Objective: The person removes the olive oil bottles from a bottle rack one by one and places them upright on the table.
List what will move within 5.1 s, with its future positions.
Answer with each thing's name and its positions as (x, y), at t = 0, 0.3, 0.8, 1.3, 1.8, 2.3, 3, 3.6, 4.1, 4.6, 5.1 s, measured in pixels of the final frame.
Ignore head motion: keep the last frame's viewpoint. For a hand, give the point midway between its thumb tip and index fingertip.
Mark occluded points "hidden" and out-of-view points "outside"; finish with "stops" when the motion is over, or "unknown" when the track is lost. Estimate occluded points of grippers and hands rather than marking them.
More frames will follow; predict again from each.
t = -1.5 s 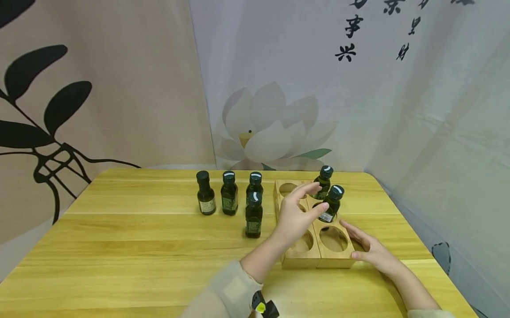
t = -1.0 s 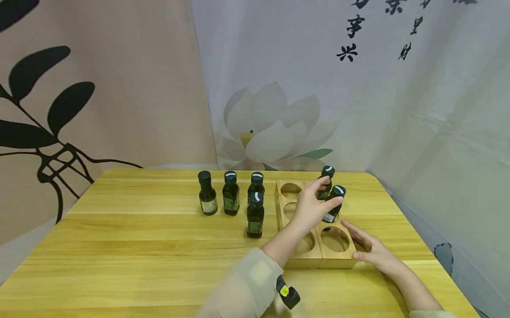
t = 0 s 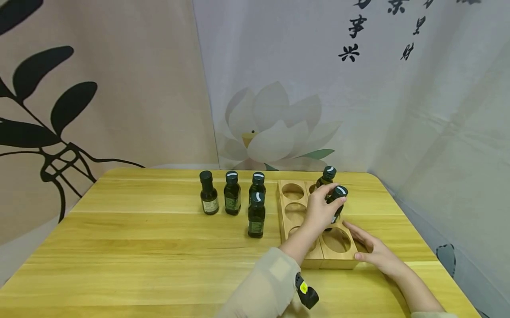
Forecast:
dark green olive oil bottle: (335, 207) (334, 204) (336, 196) (334, 188) (316, 179) (285, 170) (241, 167) (224, 182) (224, 195) (228, 208) (229, 215)
left hand: (338, 190) (338, 189) (341, 177) (341, 167) (322, 155) (289, 145) (241, 141) (222, 158) (221, 175) (224, 188) (225, 197)

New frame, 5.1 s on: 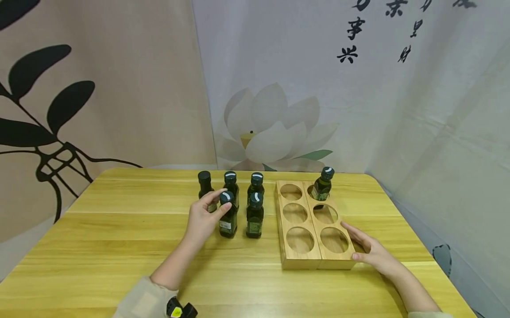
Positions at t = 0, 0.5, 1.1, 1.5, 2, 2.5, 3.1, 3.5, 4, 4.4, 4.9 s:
left hand: (224, 197) (226, 193) (244, 181) (276, 185) (308, 184) (317, 174) (321, 172) (324, 169) (324, 171) (321, 170) (322, 160)

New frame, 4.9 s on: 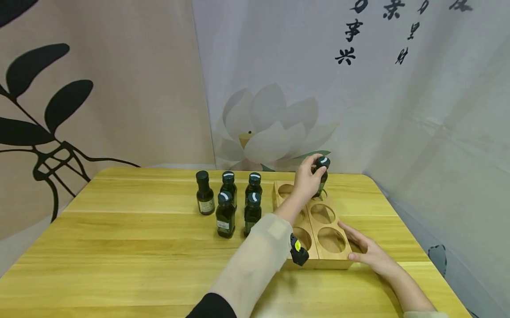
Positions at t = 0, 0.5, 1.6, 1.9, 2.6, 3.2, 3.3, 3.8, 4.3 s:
dark green olive oil bottle: (320, 178) (322, 170) (300, 154) (281, 152) (226, 152) (191, 169) (191, 170) (194, 190) (196, 204)
left hand: (320, 161) (324, 150) (303, 127) (282, 122) (221, 123) (184, 140) (183, 143) (186, 166) (188, 183)

